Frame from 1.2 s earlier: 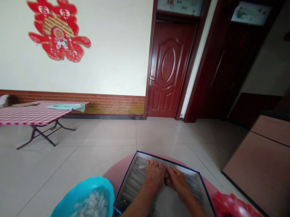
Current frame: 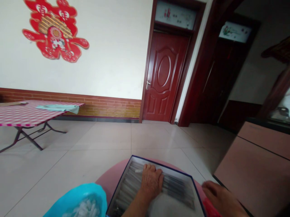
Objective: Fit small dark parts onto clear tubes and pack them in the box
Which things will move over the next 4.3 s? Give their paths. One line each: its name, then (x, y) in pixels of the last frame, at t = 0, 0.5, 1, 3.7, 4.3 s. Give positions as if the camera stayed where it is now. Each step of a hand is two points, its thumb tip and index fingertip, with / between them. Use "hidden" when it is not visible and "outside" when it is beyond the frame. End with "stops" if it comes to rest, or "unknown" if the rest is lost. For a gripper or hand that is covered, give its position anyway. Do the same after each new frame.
left hand: (162, 174)/(162, 175) (163, 176)/(163, 176) (161, 172)/(162, 172) (158, 167)/(159, 165) (162, 158)/(165, 161)
right hand: (202, 188)/(202, 190) (167, 176)/(164, 177) (177, 166)/(176, 167) (155, 183)/(153, 186) (156, 173)/(152, 169)

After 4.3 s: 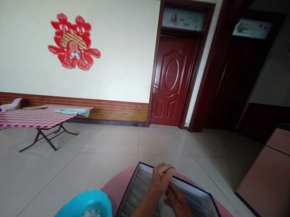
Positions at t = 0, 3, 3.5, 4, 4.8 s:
clear tube with dark tip: hidden (188, 176) (195, 179) (180, 176) (170, 180)
left hand: (173, 169)/(176, 172) (187, 186)/(185, 182) (188, 191)/(191, 207) (167, 197)/(168, 199) (143, 182)/(145, 185)
right hand: (166, 186)/(162, 180) (189, 178)/(182, 174) (194, 176)/(187, 174) (179, 178)/(175, 175) (170, 183)/(164, 180)

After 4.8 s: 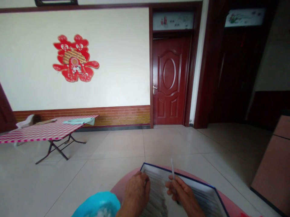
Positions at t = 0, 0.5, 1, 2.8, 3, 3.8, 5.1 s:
clear tube with dark tip: (174, 177) (166, 181) hidden hidden hidden hidden hidden
left hand: (147, 180)/(149, 183) (159, 166)/(161, 166) (157, 182)/(159, 182) (178, 180)/(183, 174) (171, 177)/(175, 174) (172, 178)/(174, 178) (173, 180)/(174, 182)
right hand: (173, 179)/(168, 177) (169, 184)/(165, 180) (169, 187)/(166, 188) (183, 173)/(179, 172) (180, 174)/(176, 176) (178, 177)/(174, 175) (178, 177)/(175, 182)

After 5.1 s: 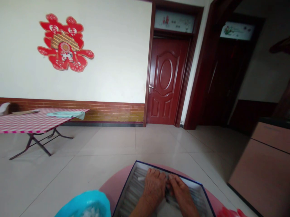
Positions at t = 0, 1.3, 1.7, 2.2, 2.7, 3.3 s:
left hand: (165, 178)/(165, 180) (164, 181)/(165, 182) (164, 179)/(165, 181) (167, 181)/(166, 184) (169, 183)/(170, 183) (169, 181)/(170, 179)
right hand: (170, 175)/(167, 180) (170, 177)/(168, 182) (172, 178)/(169, 177) (217, 198)/(215, 202) (192, 188)/(188, 185) unknown

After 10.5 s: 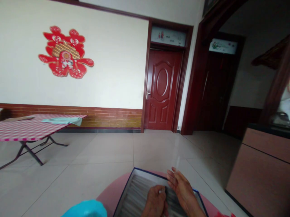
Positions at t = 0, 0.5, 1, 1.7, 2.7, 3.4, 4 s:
clear tube with dark tip: (175, 171) (172, 182) (163, 179) (157, 182) hidden hidden hidden
right hand: (174, 170)/(173, 168) (172, 178)/(169, 176) (163, 184)/(162, 182) (158, 187)/(156, 185) (176, 179)/(172, 174) (173, 193)/(169, 192) (170, 176)/(170, 173)

